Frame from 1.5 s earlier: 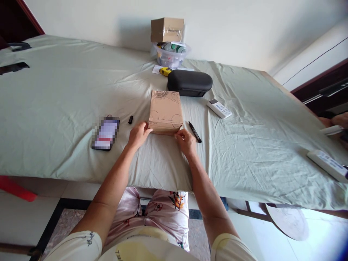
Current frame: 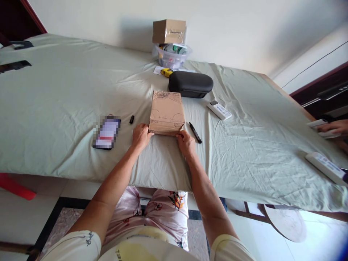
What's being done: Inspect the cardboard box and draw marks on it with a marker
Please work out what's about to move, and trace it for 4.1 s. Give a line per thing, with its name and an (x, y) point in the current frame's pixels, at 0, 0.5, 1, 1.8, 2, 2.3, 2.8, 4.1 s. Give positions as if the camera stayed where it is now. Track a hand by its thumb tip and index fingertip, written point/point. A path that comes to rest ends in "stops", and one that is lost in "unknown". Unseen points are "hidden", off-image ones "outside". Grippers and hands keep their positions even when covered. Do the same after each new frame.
left hand: (151, 133)/(150, 131) (157, 131)/(151, 131) (152, 124)/(155, 118) (161, 129)/(158, 122) (156, 127)/(156, 119) (154, 125)/(156, 119) (153, 128)/(156, 119) (158, 129)/(155, 120)
right hand: (177, 136)/(177, 136) (179, 139)/(180, 139) (176, 141)/(176, 140) (179, 130)/(184, 120) (182, 129)/(182, 120) (180, 131)/(180, 121) (174, 137)/(175, 131) (175, 130)/(176, 121)

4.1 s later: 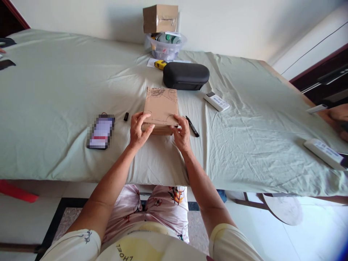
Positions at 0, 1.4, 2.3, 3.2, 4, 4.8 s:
black marker: (192, 126) (195, 119) (181, 136) (198, 122) (191, 123) (191, 124)
smartphone with lit screen: (101, 132) (101, 132) (101, 132) (101, 132) (102, 132) (119, 138)
left hand: (153, 124)/(149, 116) (145, 120)/(147, 114) (153, 121)/(148, 113) (148, 122)/(142, 109) (101, 135)/(89, 139) (127, 149)/(109, 146)
right hand: (171, 125)/(172, 115) (192, 121)/(193, 113) (173, 131)/(171, 130) (192, 121)/(194, 116) (186, 125)/(189, 119) (190, 127)/(184, 128)

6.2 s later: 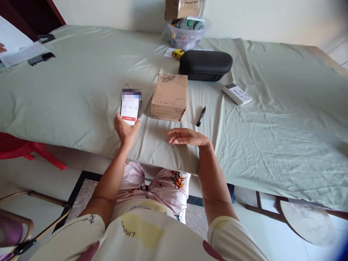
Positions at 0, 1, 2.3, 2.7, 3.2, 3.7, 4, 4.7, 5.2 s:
brown cardboard box with drawn marks: (169, 97) (170, 97) (171, 91) (172, 90) (171, 89) (175, 93) (176, 93) (170, 97) (169, 98)
smartphone with lit screen: (130, 107) (119, 111) stops
left hand: (138, 120)/(120, 111) (166, 117)/(156, 103) (164, 109)/(152, 95) (160, 108)/(155, 96) (164, 113)/(151, 93) (157, 107)/(159, 98) (157, 107)/(161, 99) (160, 110)/(165, 107) (158, 109)/(154, 98)
right hand: (174, 143)/(166, 136) (178, 122)/(182, 114) (177, 117)/(199, 101) (180, 116)/(195, 105) (182, 112)/(187, 115) (167, 122)/(173, 124) (182, 116)/(194, 104) (183, 115)/(185, 116) (175, 118)/(182, 117)

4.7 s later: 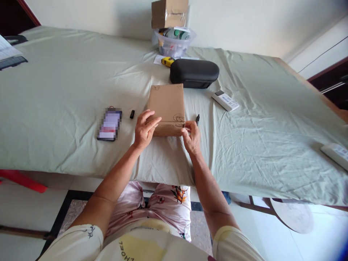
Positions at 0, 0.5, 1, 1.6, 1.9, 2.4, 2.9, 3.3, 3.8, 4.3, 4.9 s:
brown cardboard box with drawn marks: (166, 109) (164, 109) (166, 107) (167, 104) (167, 103) (170, 105) (164, 105) (170, 107) (176, 108) (176, 109) (168, 107)
left hand: (155, 122)/(160, 118) (153, 121)/(148, 109) (155, 127)/(149, 121) (150, 119)/(145, 109) (150, 118)/(145, 109) (152, 120)/(148, 109) (151, 122)/(145, 108) (158, 124)/(154, 115) (154, 123)/(157, 114) (156, 123)/(158, 115) (150, 118)/(151, 115)
right hand: (180, 127)/(181, 126) (171, 128)/(177, 127) (172, 131)/(175, 133) (172, 128)/(174, 136) (170, 129)/(172, 135) (183, 124)/(188, 118) (172, 129)/(177, 129) (173, 129)/(176, 131) (189, 130)/(175, 134) (187, 130)/(191, 111) (170, 132)/(178, 114)

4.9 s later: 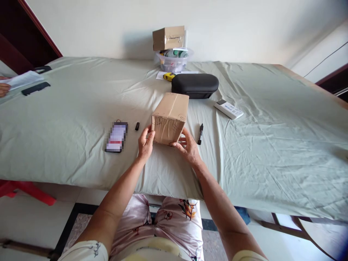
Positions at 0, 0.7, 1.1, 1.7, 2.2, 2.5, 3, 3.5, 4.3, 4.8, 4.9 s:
brown cardboard box with drawn marks: (170, 119) (171, 115) (181, 119) (178, 120) (176, 119) stops
left hand: (153, 130)/(154, 126) (163, 136)/(152, 122) unknown
right hand: (173, 142)/(180, 124) (173, 142)/(176, 133) (168, 145)/(166, 142) (168, 143)/(171, 137) (192, 132)/(201, 124) (199, 131)/(197, 133) (198, 130)/(195, 133) (195, 133)/(191, 135) (189, 135)/(190, 139) (176, 138)/(191, 136) (175, 137)/(191, 136)

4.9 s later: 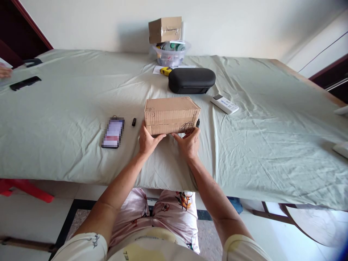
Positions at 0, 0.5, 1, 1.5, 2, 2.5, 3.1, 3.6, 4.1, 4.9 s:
brown cardboard box with drawn marks: (171, 117) (168, 116) (164, 116) (165, 117) (167, 118) (165, 115) (165, 114) (169, 113) (168, 114) (164, 113)
left hand: (165, 135)/(144, 119) (159, 129)/(141, 116) (153, 124)/(136, 119) (159, 128)/(142, 121) (159, 129)/(147, 117) (162, 135)/(144, 115) (155, 130)/(147, 113) (151, 136)/(151, 112) (152, 131)/(151, 113) (157, 130)/(148, 113)
right hand: (172, 133)/(187, 131) (183, 129)/(188, 134) (164, 140)/(167, 144) (171, 135)/(181, 120) (167, 141)/(172, 133) (161, 145)/(165, 135) (185, 133)/(188, 123) (194, 130)/(187, 119) (188, 131)/(182, 120) (179, 135)/(181, 121)

